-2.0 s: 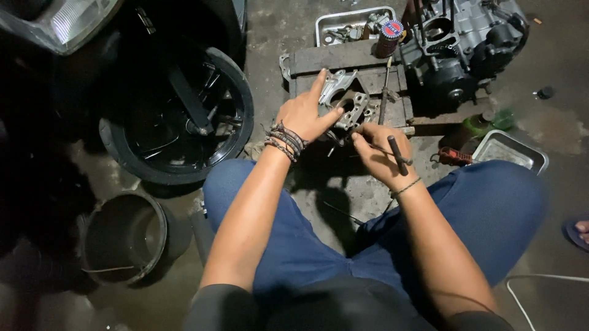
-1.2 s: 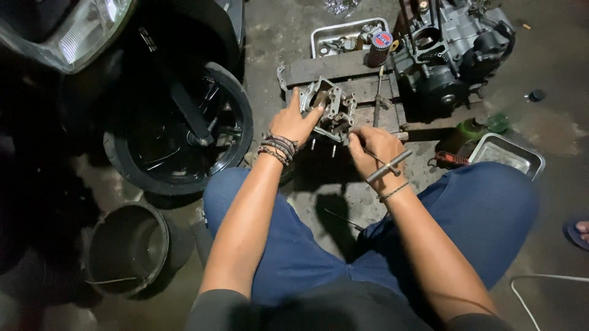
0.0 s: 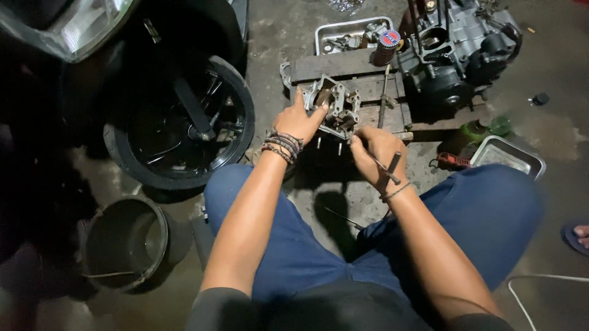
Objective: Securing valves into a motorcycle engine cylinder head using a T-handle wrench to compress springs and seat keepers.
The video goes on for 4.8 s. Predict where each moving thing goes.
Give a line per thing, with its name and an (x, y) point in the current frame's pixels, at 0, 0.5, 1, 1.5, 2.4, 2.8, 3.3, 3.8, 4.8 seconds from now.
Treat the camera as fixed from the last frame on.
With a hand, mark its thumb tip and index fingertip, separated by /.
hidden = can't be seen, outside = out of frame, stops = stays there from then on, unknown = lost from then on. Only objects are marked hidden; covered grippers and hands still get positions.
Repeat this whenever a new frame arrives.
metal T-handle wrench: (377, 161) (371, 165) (379, 160) (396, 150) (379, 159) (379, 162) (380, 162) (375, 157) (375, 160)
right hand: (355, 137)/(357, 141) (350, 135)/(355, 144) (359, 137)/(363, 145) (365, 130)/(365, 139) (361, 134)/(361, 139) (361, 135)/(361, 139) (358, 135)/(358, 139) (355, 130)/(355, 133) (357, 138)/(359, 145)

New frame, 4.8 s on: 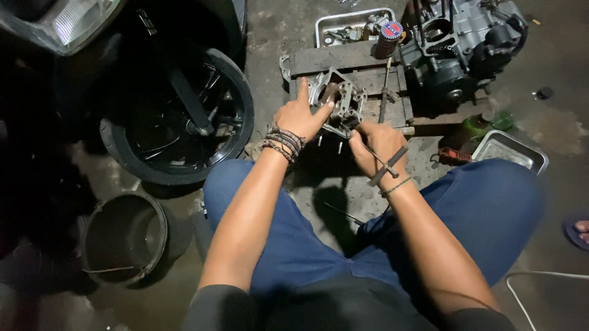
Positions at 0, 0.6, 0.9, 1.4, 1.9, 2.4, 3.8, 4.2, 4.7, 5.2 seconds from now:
silver engine cylinder head: (338, 103) (341, 105) (340, 105) (339, 106) (344, 107) (345, 104) (352, 106) stops
metal T-handle wrench: (375, 155) (378, 159) (377, 160) (381, 160) (384, 160) (381, 159) (396, 151) (386, 157) (378, 160) (415, 151)
left hand: (332, 104)/(302, 82) (338, 104)/(307, 81) (338, 106)/(308, 80) (333, 104)/(306, 82) (339, 107)/(312, 80) (340, 109)/(314, 77) (343, 116)/(336, 71) stops
right hand: (357, 133)/(359, 140) (360, 135)/(365, 143) (359, 135)/(363, 144) (362, 136)/(362, 145) (364, 138)/(364, 145) (361, 134)/(365, 147) (360, 136)/(362, 146) (356, 142)/(356, 149) (354, 142)/(359, 151) (374, 129)/(377, 138)

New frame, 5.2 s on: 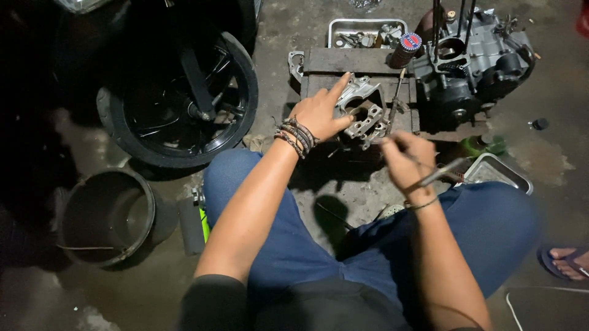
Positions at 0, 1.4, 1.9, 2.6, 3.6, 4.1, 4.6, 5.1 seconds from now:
silver engine cylinder head: (363, 110) (362, 110) (362, 110) (362, 111) (342, 102) (336, 109) stops
metal T-handle wrench: (421, 165) (412, 144) (412, 144) (411, 142) (408, 148) (399, 153) (390, 162) (385, 159)
left hand: (353, 117)/(347, 75) (352, 116)/(348, 75) (351, 118)/(349, 75) (353, 119)/(350, 75) (337, 97)/(316, 82) (317, 106)/(303, 107) (323, 100)/(308, 106) (349, 122)/(327, 78)
right hand: (383, 138)/(384, 147) (381, 127)/(382, 142) (380, 128)/(382, 143) (378, 126)/(382, 142) (391, 121)/(387, 126) (378, 126)/(377, 126) (373, 133)/(365, 128) (366, 133)/(363, 124)

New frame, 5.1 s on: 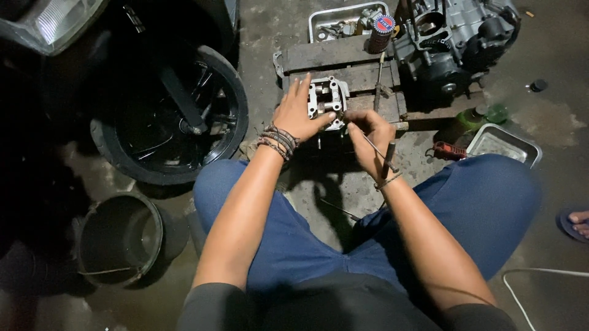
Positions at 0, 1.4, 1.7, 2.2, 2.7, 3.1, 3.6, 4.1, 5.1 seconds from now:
silver engine cylinder head: (323, 104) (327, 107) (328, 105) (327, 105) (327, 104) (328, 107) (332, 110) stops
metal T-handle wrench: (375, 147) (369, 157) (367, 153) (365, 154) (360, 157) (358, 156) (362, 156) stops
left hand: (335, 115)/(308, 74) (340, 127)/(316, 76) (340, 127)/(317, 72) (339, 128)/(317, 75) (336, 126)/(317, 74) (339, 129)/(318, 77) (341, 132)/(322, 80) (342, 131)/(325, 81) (341, 134)/(326, 85)
right hand: (352, 124)/(348, 115) (350, 122)/(341, 115) (348, 117)/(340, 110) (347, 119)/(338, 109) (342, 122)/(336, 113) (342, 126)/(337, 115) (348, 129)/(343, 115) (347, 130)/(341, 117) (350, 132)/(346, 120)

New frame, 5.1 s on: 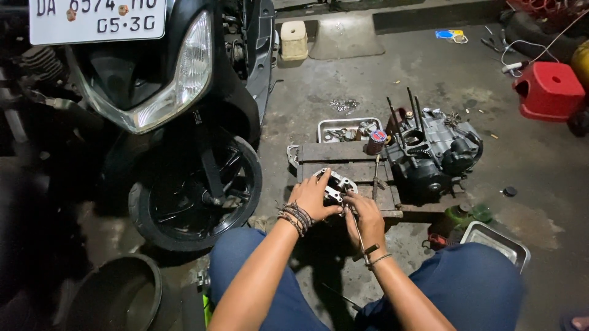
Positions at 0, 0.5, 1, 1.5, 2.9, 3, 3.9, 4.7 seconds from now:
left hand: (339, 210)/(327, 169) (339, 211)/(327, 169) (343, 206)/(327, 171) (340, 196)/(328, 171) stops

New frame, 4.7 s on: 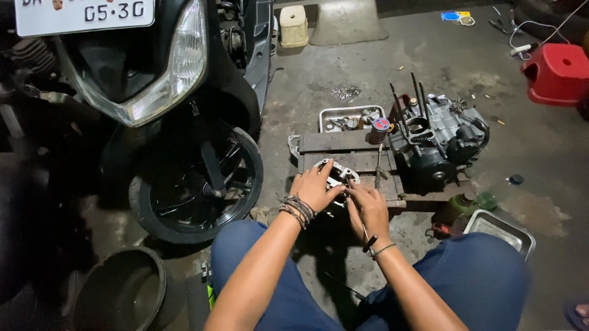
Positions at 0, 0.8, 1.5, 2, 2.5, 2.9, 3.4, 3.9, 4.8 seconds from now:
metal T-handle wrench: (364, 226) (363, 225) (362, 222) (358, 223) (362, 231) (359, 231) (353, 238) stops
left hand: (342, 187)/(330, 161) (342, 183)/(330, 161) (341, 186)/(329, 159) (342, 183)/(329, 160) (335, 180)/(328, 161) (334, 176)/(313, 153) (327, 160)/(316, 152) (334, 169)/(312, 155) (334, 172)/(312, 156)
right hand: (348, 200)/(345, 190) (349, 199)/(345, 189) (351, 195)/(350, 178) (343, 198)/(343, 186) (343, 199)/(342, 182) (342, 199)/(343, 180) (338, 206)/(338, 186) (336, 206)/(341, 184) (339, 202)/(344, 180)

